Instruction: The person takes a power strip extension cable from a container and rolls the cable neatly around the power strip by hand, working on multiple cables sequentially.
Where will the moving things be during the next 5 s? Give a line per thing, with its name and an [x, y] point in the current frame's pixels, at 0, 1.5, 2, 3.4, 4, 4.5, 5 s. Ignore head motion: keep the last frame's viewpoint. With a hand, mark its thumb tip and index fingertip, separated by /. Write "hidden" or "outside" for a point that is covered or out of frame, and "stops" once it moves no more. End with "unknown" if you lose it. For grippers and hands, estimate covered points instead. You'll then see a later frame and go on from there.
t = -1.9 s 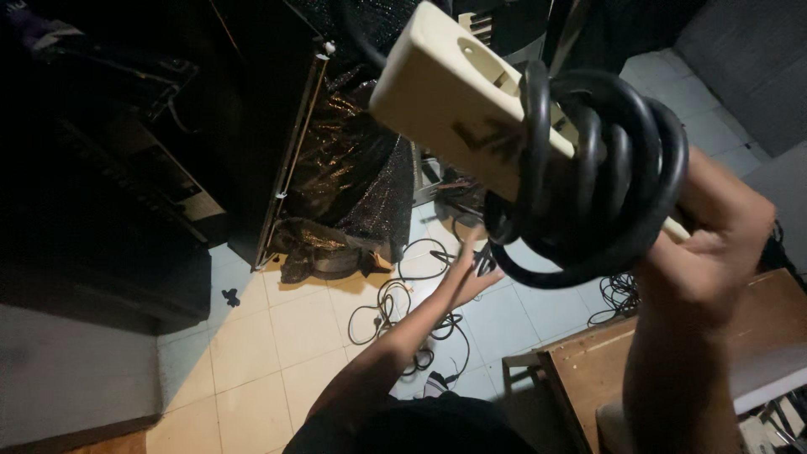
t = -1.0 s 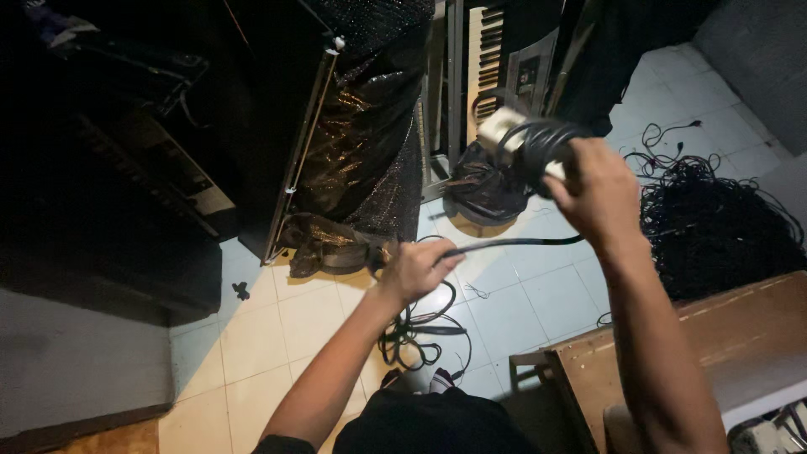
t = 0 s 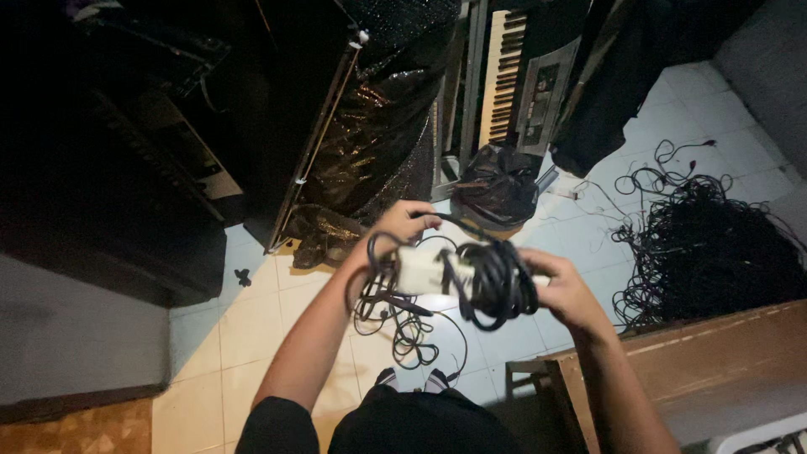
white power strip with black cable: [477, 277] [644, 137] [596, 132] [471, 284] [467, 215] [441, 151] [425, 200]
left hand: [431, 222]/[432, 227] [418, 300]/[418, 285] [499, 273]/[505, 267] [418, 182]/[416, 186] [444, 238]/[452, 239] [425, 259]/[429, 265] [359, 244]/[360, 233]
right hand: [510, 289]/[498, 269] [623, 206]/[636, 194] [619, 192]/[640, 190] [500, 284]/[490, 266] [502, 225]/[493, 206] [462, 177]/[461, 166] [435, 206]/[429, 188]

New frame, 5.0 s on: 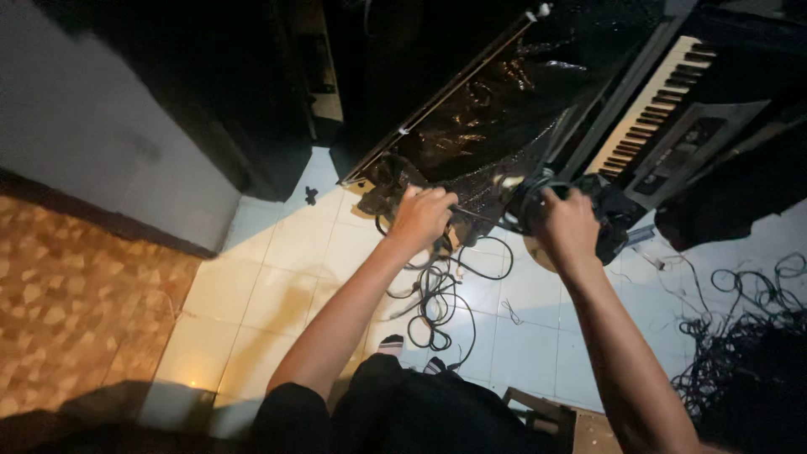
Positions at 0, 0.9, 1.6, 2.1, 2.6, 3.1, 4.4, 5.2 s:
white power strip with black cable: [532, 202] [456, 280] [401, 208] [359, 182] [355, 204] [399, 135] [438, 279] [475, 113]
left hand: [448, 213]/[453, 204] [430, 234]/[437, 228] [400, 252]/[391, 240] [348, 269]/[347, 259] [362, 253]/[350, 232] [390, 257]/[389, 257] [392, 253]/[391, 237] [405, 275]/[400, 264]
right hand: [538, 212]/[541, 192] [484, 267]/[473, 268] [429, 205]/[418, 198] [386, 189]/[377, 182] [381, 211]/[375, 208] [421, 168]/[429, 164] [465, 259]/[454, 259] [487, 149]/[483, 139]

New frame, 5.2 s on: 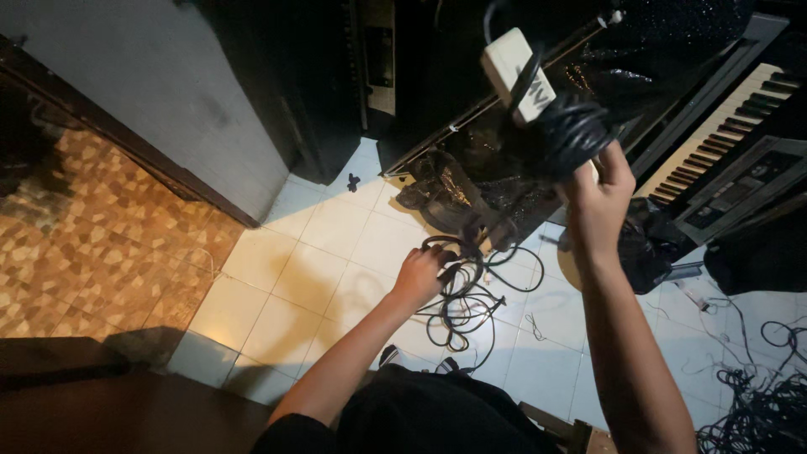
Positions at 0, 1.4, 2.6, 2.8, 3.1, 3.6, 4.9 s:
white power strip with black cable: [559, 121] [508, 263] [560, 190] [525, 241] [499, 295] [520, 275] [511, 241]
left hand: [452, 272]/[449, 260] [479, 216]/[476, 223] [445, 220]/[455, 210] [451, 201]/[460, 193] [457, 192]/[459, 190] [433, 208]/[433, 213] [473, 186]/[471, 180]
right hand: [574, 153]/[571, 143] [548, 254]/[535, 250] [559, 207]/[574, 195] [531, 233]/[530, 224] [517, 279]/[506, 277] [566, 265]/[544, 253] [528, 236]/[532, 221]

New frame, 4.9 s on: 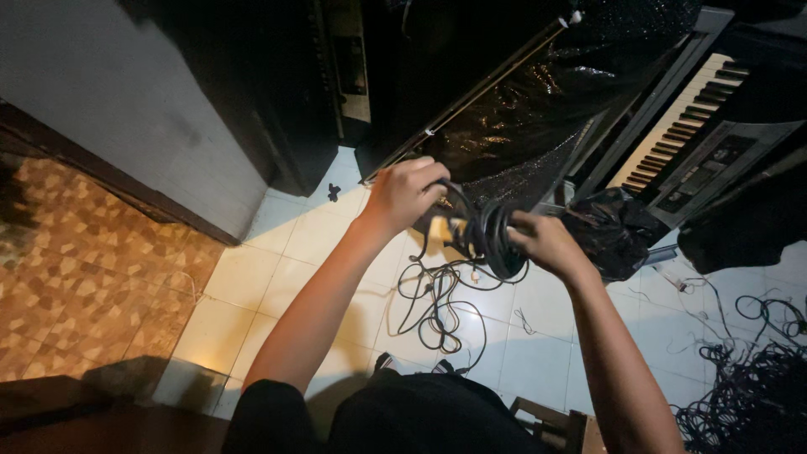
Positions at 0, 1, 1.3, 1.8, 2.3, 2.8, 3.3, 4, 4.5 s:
white power strip with black cable: [487, 237] [527, 182] [538, 139] [522, 186] [502, 255] [497, 295] [520, 225] [541, 218] [522, 289]
left hand: [443, 187]/[441, 181] [455, 188]/[464, 192] [470, 209]/[473, 209] [477, 238]/[471, 232] [478, 240]/[486, 226] [510, 231]/[521, 221] [487, 237]/[491, 236] [511, 269]/[497, 259] [503, 292]/[503, 268]
right hand: [504, 230]/[507, 214] [562, 189]/[548, 178] [564, 155]/[556, 150] [535, 190]/[540, 181] [523, 249]/[520, 237] [520, 276]/[503, 273] [557, 232]/[549, 217] [549, 222]/[558, 218] [541, 273]/[534, 261]

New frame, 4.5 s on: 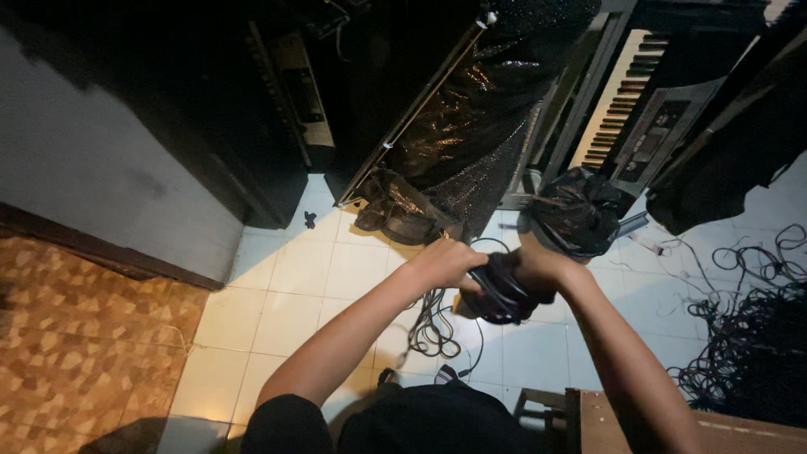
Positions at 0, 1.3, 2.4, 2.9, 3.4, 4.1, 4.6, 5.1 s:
white power strip with black cable: [499, 285] [528, 188] [494, 281] [497, 324] [502, 242] [540, 179] [501, 266] [484, 332]
left hand: [481, 293]/[476, 269] [474, 248]/[467, 272] [466, 263]/[468, 253] [474, 237]/[466, 237] [453, 260]/[449, 262] [450, 267]/[449, 260] [438, 241]/[440, 237] [413, 227]/[423, 221]
right hand: [514, 266]/[507, 254] [557, 198]/[554, 184] [518, 271]/[514, 276] [518, 302]/[500, 298] [534, 239]/[526, 234] [558, 198]/[562, 188] [507, 257]/[512, 252] [497, 315]/[479, 310]

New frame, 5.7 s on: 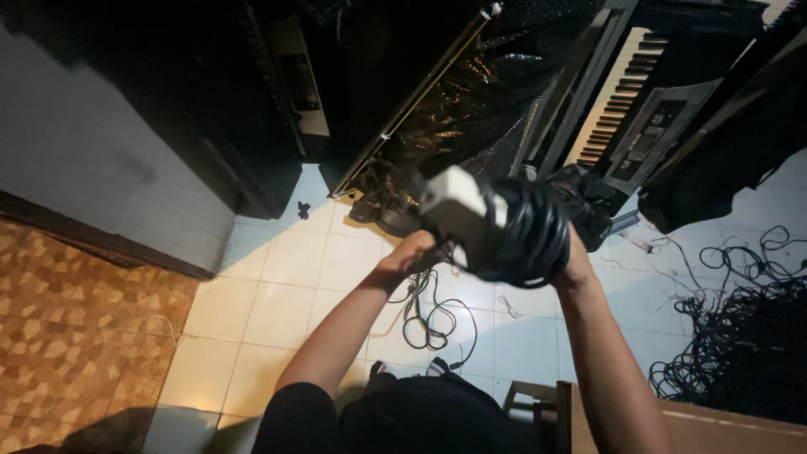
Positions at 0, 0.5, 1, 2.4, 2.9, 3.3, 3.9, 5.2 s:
white power strip with black cable: [504, 227] [539, 198] [559, 169] [500, 276] [557, 184] [554, 191] [512, 284] [590, 169]
left hand: [444, 247]/[441, 252] [442, 245]/[428, 256] [427, 256]/[412, 273] [451, 223]/[451, 247] [444, 244]/[444, 260] [490, 289]/[478, 282] [512, 277]/[492, 271] [468, 246]/[467, 262]
right hand: [546, 217]/[532, 204] [579, 207]/[565, 188] [584, 194]/[587, 203] [533, 266]/[524, 268] [586, 196]/[584, 185] [568, 208]/[569, 205] [529, 277]/[514, 263] [611, 195]/[609, 185]

